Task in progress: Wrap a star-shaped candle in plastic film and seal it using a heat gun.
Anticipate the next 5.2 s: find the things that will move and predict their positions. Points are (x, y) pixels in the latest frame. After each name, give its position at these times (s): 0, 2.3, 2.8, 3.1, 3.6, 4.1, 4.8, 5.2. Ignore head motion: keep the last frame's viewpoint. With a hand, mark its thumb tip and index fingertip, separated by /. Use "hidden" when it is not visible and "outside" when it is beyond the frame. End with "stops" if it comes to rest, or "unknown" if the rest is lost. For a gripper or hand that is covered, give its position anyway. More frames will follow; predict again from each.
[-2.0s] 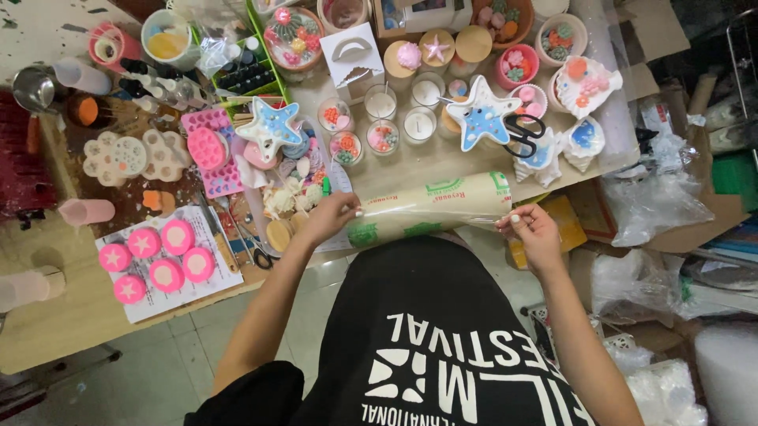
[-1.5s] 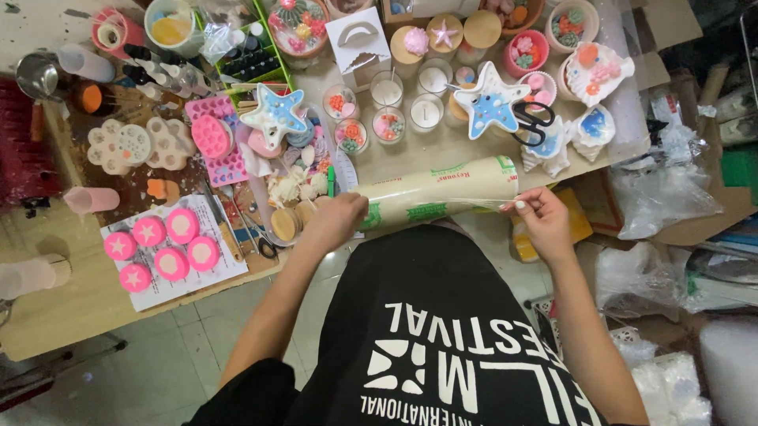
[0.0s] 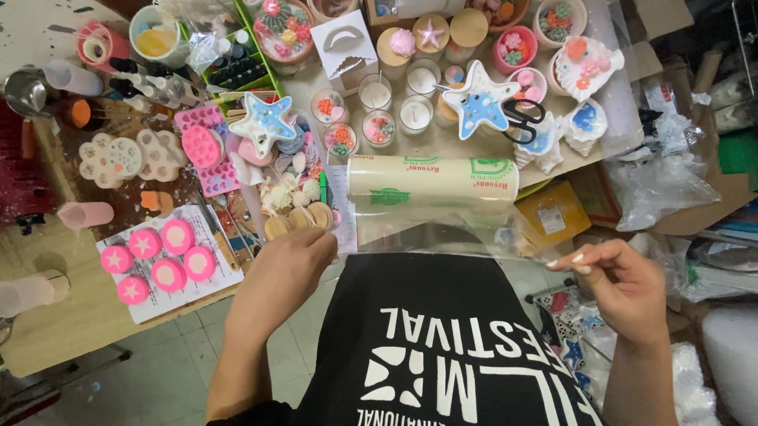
roll of plastic film: (432, 185) (471, 179) stops
blue and white star-shaped candle: (480, 102) (480, 102) (474, 92) (438, 125) (432, 164) (448, 154) (461, 156) (451, 156)
left hand: (327, 257)/(323, 253) (262, 185)/(262, 181) (263, 150)/(263, 147) unknown
right hand: (580, 265)/(580, 263) (523, 73)/(520, 63) (511, 77)/(510, 80) (474, 117)/(478, 110) (471, 155)/(473, 146) (490, 126)/(487, 124) (519, 120)/(510, 114) (531, 113)/(512, 101)

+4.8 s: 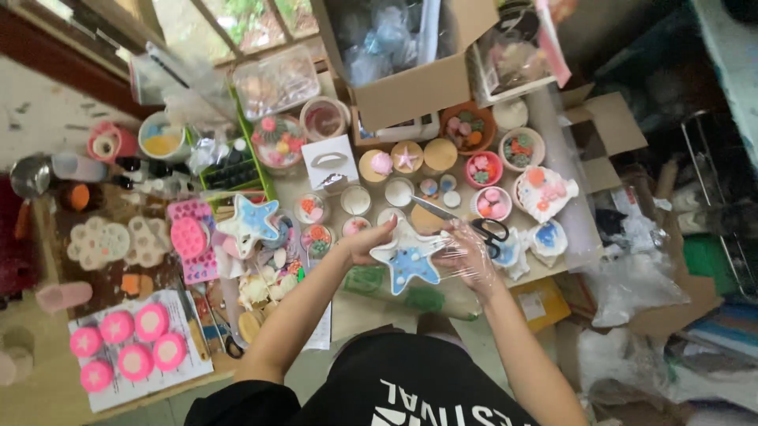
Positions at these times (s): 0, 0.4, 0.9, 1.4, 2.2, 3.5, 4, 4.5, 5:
left hand: (394, 215)/(414, 235) (397, 223)/(409, 233) (399, 216)/(417, 229) (401, 215)/(416, 230) (394, 214)/(415, 232) (404, 216)/(419, 230) (407, 217)/(420, 232) (406, 238)/(414, 240) (409, 226)/(421, 224)
right hand: (451, 232)/(446, 225) (459, 228)/(446, 215) (466, 230)/(459, 210) (446, 228)/(441, 221) (474, 219)/(477, 208) (429, 234)/(423, 227) (442, 215)/(431, 223) (436, 217)/(431, 218) (429, 229)/(423, 232)

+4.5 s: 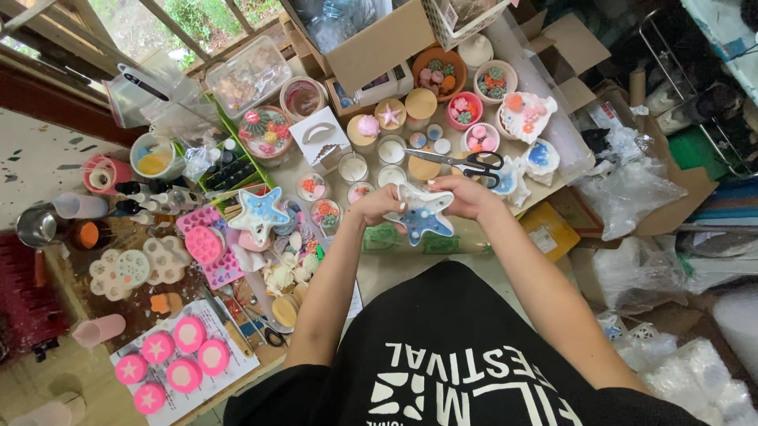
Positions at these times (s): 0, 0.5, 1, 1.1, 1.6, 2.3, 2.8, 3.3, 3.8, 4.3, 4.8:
blue and white star-shaped candle: (419, 214) (420, 214) (410, 200) (410, 201) (410, 198) (406, 197) (401, 195) (393, 184) (367, 146) (373, 171) (371, 180)
large black-handled scissors: (463, 164) (463, 164) (446, 155) (443, 159) (500, 239) (491, 257) (455, 271) (416, 274) (442, 230) (447, 172) (446, 213)
left hand: (407, 207)/(415, 209) (408, 194)/(418, 192) (395, 180)/(403, 190) (395, 179)/(405, 190) (392, 176)/(403, 189) (387, 175)/(398, 187) (382, 171)/(396, 184) (370, 164)/(388, 173) (330, 143)/(357, 142) (322, 168)/(358, 157) (315, 179)/(354, 164)
right hand: (432, 183)/(427, 185) (426, 199)/(422, 202) (470, 179)/(475, 160) (471, 181)/(476, 162) (542, 254)/(542, 217) (528, 263)/(530, 231) (486, 272)/(489, 244) (441, 280)/(450, 253) (445, 231)/(456, 219) (466, 186)/(467, 168) (435, 221)/(427, 228)

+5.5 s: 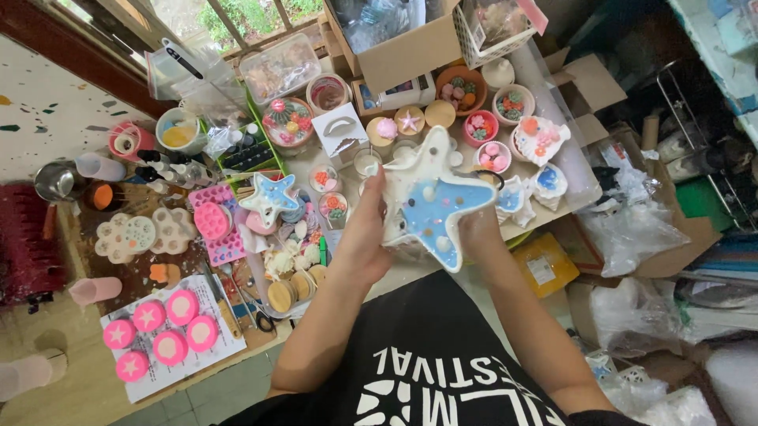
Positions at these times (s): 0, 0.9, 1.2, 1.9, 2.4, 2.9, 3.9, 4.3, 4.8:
blue and white star-shaped candle: (434, 201) (412, 180) (402, 187) (424, 201) (435, 196) (469, 220) (504, 189) (524, 179) (513, 179)
left hand: (376, 173)/(408, 172) (351, 186)/(382, 167) (337, 190)/(376, 168) (353, 188)/(392, 177) (367, 187)/(403, 172) (424, 174)/(442, 185) (396, 195)/(409, 200) (412, 191)/(435, 197) (457, 210)/(458, 199)
right hand: (448, 214)/(453, 186) (468, 217)/(458, 206) (480, 215)/(469, 203) (450, 214)/(451, 204) (450, 230)/(446, 215) (518, 180)/(489, 181) (569, 174)/(525, 161) (594, 174)/(550, 154) (591, 186)/(548, 165)

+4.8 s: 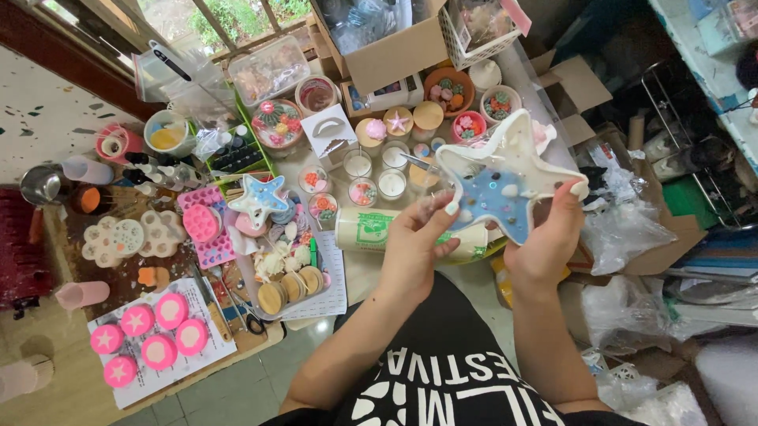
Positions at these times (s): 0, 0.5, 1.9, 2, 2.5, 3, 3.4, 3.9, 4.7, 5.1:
blue and white star-shaped candle: (503, 180) (508, 180) (487, 185) (486, 187) (484, 193) (454, 209) (431, 212) (426, 211) (409, 219) (399, 211)
left hand: (449, 211)/(450, 200) (434, 208)/(437, 210) (392, 190)/(410, 168) (415, 185)/(421, 175) (420, 186)/(429, 192) (430, 199)/(441, 198) (389, 218)/(414, 204) (371, 202)/(424, 196) (349, 196)/(424, 195) (348, 208)/(413, 200)
right hand: (579, 185)/(538, 166) (584, 191)/(556, 172) (554, 191)/(520, 174) (554, 192)/(521, 174) (553, 196)/(520, 180) (516, 211)/(489, 198) (494, 200)/(466, 195) (497, 196)/(470, 184) (421, 246)/(413, 196) (403, 289)/(397, 233)

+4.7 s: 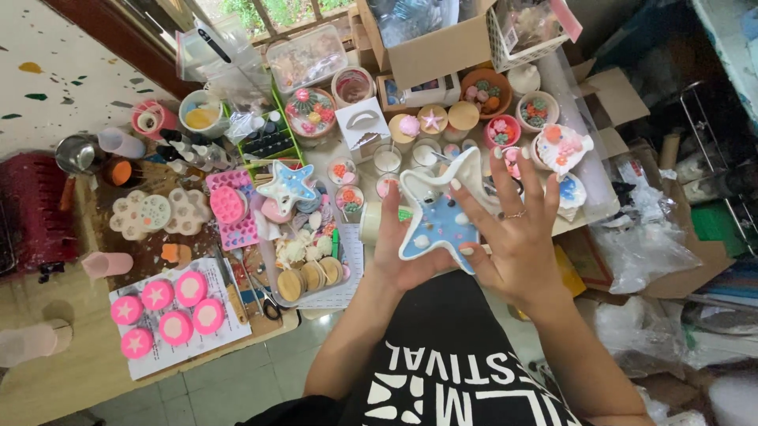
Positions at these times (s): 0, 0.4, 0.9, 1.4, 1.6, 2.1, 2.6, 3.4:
blue and white star-shaped candle: (443, 213) (433, 204) (462, 220) (459, 241) (457, 247) (458, 266) (530, 322) outside
left hand: (385, 185)/(461, 191) (382, 197)/(449, 194) (397, 190)/(482, 186) (414, 210)/(479, 216) (417, 218)/(475, 232) (407, 225)/(488, 234) (486, 267)/(569, 301) outside
right hand: (461, 239)/(454, 189) (439, 280)/(435, 225) (516, 205)/(507, 192) (491, 223)/(481, 204) (481, 226)/(469, 212) (498, 241)/(483, 223) (566, 311)/(569, 282) outside

